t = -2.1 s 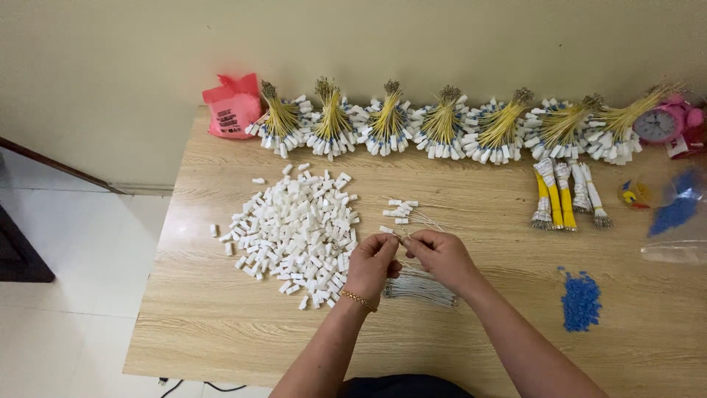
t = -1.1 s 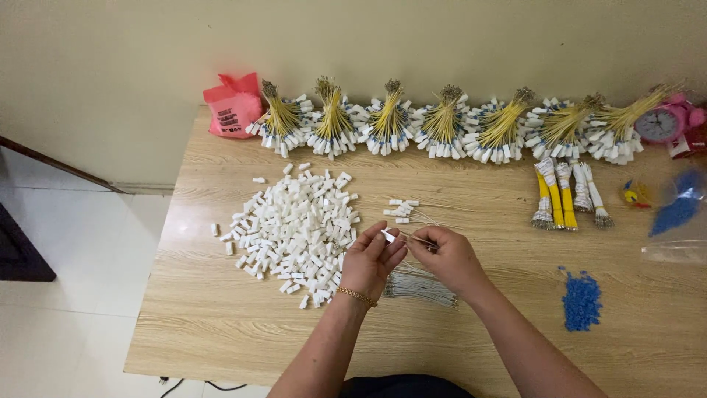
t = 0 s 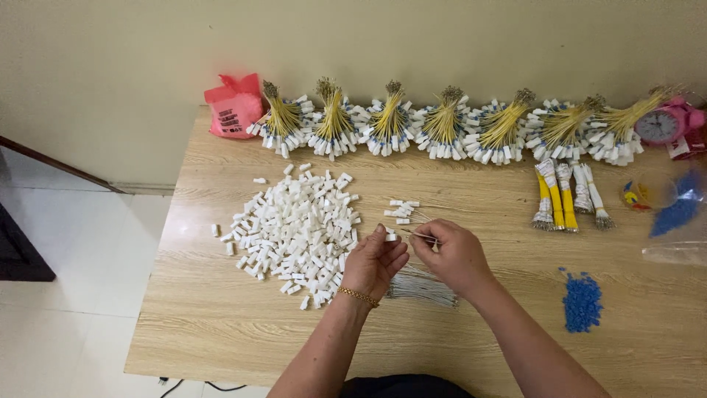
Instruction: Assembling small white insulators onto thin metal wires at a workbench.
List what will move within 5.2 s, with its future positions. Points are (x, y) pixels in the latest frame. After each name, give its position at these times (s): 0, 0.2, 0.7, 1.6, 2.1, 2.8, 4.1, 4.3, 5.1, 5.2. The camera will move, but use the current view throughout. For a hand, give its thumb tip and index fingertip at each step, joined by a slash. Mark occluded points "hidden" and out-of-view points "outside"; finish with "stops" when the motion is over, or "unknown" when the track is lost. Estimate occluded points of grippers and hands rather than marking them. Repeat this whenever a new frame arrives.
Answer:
small white insulator: (391, 237) (390, 238) (394, 241) (394, 229) (404, 219) hidden hidden hidden hidden hidden
few thin metal wires: (418, 234) (416, 240) (414, 241) (407, 229) (419, 219) (407, 225) (417, 239) (414, 238) (415, 232) (412, 232)
left hand: (382, 226)/(386, 238) (382, 226)/(385, 239) (386, 229)/(385, 243) (386, 222)/(373, 222) (354, 200)/(353, 201) (397, 227)/(398, 222) (381, 228)/(384, 223) (380, 227)/(381, 223) (388, 227)/(386, 227) (388, 228)/(387, 228)
right hand: (412, 240)/(416, 239) (408, 244)/(411, 242) (404, 246)/(408, 243) (407, 233)/(409, 235) (415, 217)/(411, 213) (412, 229)/(407, 228) (409, 237)/(408, 238) (406, 241)/(407, 242) (408, 236)/(405, 235) (405, 236)/(403, 235)

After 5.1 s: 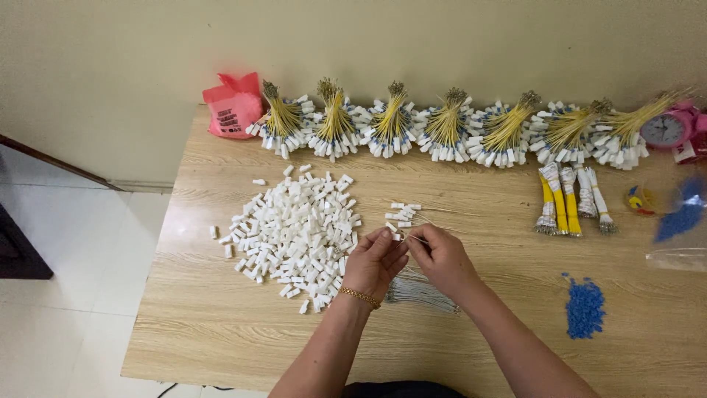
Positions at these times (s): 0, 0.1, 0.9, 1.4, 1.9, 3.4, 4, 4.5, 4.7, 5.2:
small white insulator: (397, 237) (396, 237) (404, 220) (405, 225) (405, 225) (405, 225) (405, 225) hidden hidden hidden
small white insulator: hidden hidden hidden hidden hidden (398, 241) (396, 240) (390, 230) (392, 223) hidden
few thin metal wires: (416, 238) (413, 238) (417, 221) (422, 220) (417, 234) (413, 245) (406, 242) (402, 231) (405, 225) (430, 230)
left hand: (388, 232)/(387, 231) (389, 232)/(388, 232) (358, 215)/(355, 213) (355, 213)/(354, 216) (359, 224)/(354, 224) (391, 240)/(394, 230) (388, 239)/(391, 230) (375, 231)/(378, 222) (342, 213)/(342, 208) (354, 205)/(350, 207)
right hand: (409, 241)/(407, 240) (406, 242)/(404, 241) (414, 217)/(411, 215) (421, 221)/(420, 216) (417, 234)/(416, 230) (416, 246)/(413, 246) (410, 246)/(408, 242) (404, 237)/(403, 234) (404, 229)/(405, 226) (410, 274)/(412, 265)

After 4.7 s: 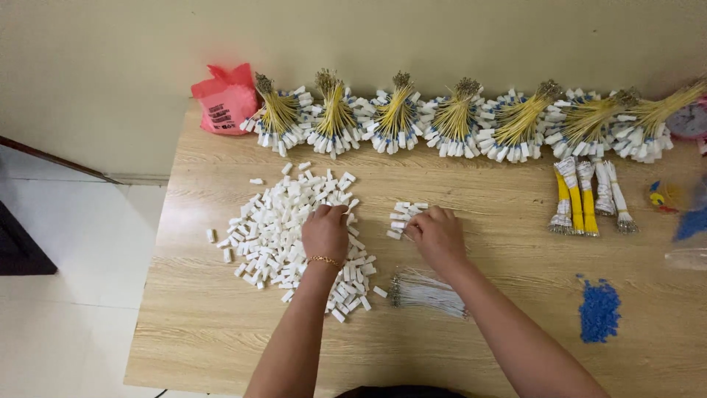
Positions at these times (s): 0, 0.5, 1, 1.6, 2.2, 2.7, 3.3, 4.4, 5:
small white insulator: hidden hidden hidden (379, 256) hidden hidden (389, 252) (394, 258) (397, 251)
few thin metal wires: (412, 227) (438, 231) hidden hidden hidden hidden hidden hidden hidden
left hand: (346, 215)/(345, 210) (357, 206)/(353, 207) (376, 231)/(369, 227) (386, 260)/(384, 245) (399, 256)/(401, 253) (399, 255)/(401, 256) (378, 243)/(384, 241) (389, 240)/(386, 255) (397, 235)/(393, 249)
right hand: (410, 231)/(411, 229) (417, 279)/(419, 268) (408, 295)/(413, 293) (426, 259)/(417, 253) (413, 266)/(410, 263) (410, 268)/(411, 262) (409, 270)/(413, 268) (409, 268)/(407, 264) (407, 259)/(410, 256)

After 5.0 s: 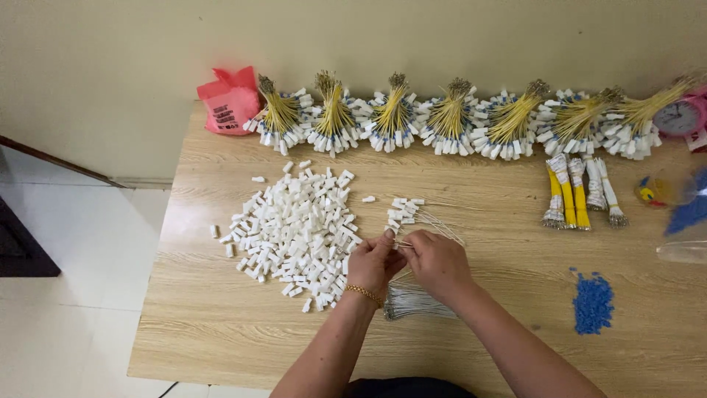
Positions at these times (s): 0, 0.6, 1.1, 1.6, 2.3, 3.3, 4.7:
small white insulator: (393, 243) (397, 221) hidden hidden hidden hidden hidden
small white insulator: (369, 199) hidden hidden hidden hidden hidden (391, 264)
thin metal wire: (405, 244) (411, 223) hidden hidden hidden hidden hidden
thin metal wire: hidden hidden hidden hidden (412, 258) (427, 249) (416, 263)
left hand: (393, 228)/(389, 242) (366, 207)/(371, 201) (365, 214)/(364, 194) (346, 267)/(344, 252) (380, 264)/(380, 252) (408, 290)/(407, 286) (383, 255)/(386, 249)
right hand: (403, 250)/(406, 248) (412, 226)/(407, 223) (398, 267)/(398, 269) (382, 289)/(388, 280) (408, 272)/(408, 269) (436, 235)/(437, 239) (414, 263)/(413, 267)

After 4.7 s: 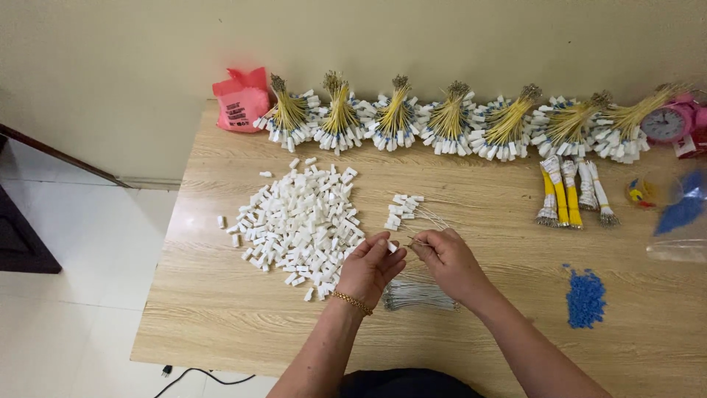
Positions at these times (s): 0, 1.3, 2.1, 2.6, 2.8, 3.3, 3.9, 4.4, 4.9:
small white insulator: (392, 247) (390, 250) (393, 249) (392, 247) (389, 237) (408, 206) hidden hidden hidden
thin metal wire: (415, 245) (407, 248) (407, 248) (405, 245) (400, 237) (421, 209) hidden hidden hidden
thin metal wire: hidden hidden hidden hidden hidden hidden (416, 231) (407, 242) (405, 245)
left hand: (384, 241)/(388, 236) (384, 236)/(385, 250) (388, 236)/(383, 250) (389, 233)/(383, 245) (391, 230)/(384, 238) (373, 256)/(372, 248) (377, 244)/(369, 238) (399, 243)/(398, 239) (395, 243)/(398, 243)
right hand: (414, 245)/(413, 250) (404, 251)/(405, 249) (407, 252)/(410, 253) (402, 248)/(408, 251) (400, 243)/(404, 246) (410, 218)/(406, 215) (415, 239)/(415, 235) (405, 249)/(407, 244) (407, 252)/(407, 249)

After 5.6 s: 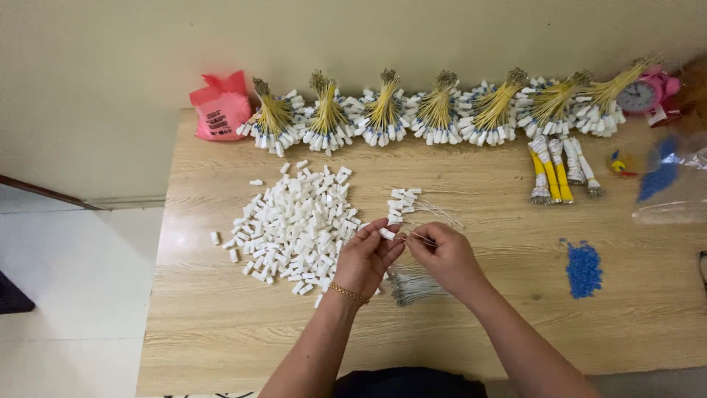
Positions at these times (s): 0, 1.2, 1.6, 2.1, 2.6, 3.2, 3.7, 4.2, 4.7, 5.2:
small white insulator: (387, 233) (397, 240) (402, 239) (405, 236) (401, 240) (395, 234) (398, 219) (402, 232) (402, 231) hidden
thin metal wire: (420, 238) (417, 242) (418, 242) (421, 238) (416, 241) (408, 234) (413, 219) (419, 235) (417, 234) (412, 239)
left hand: (377, 231)/(385, 221) (390, 236)/(392, 229) (394, 234)/(395, 228) (398, 231)/(400, 226) (395, 236)/(396, 230) (391, 228)/(391, 224) (372, 233)/(367, 224) (369, 225)/(363, 224) (385, 224)/(376, 219) (378, 229)/(379, 220)
right hand: (408, 242)/(410, 240) (412, 245)/(412, 244) (414, 245)/(415, 242) (416, 242)/(417, 240) (412, 241)/(412, 242) (405, 235)/(406, 238) (410, 217)/(408, 217) (422, 232)/(420, 216) (416, 239)/(415, 232) (400, 241)/(400, 238)

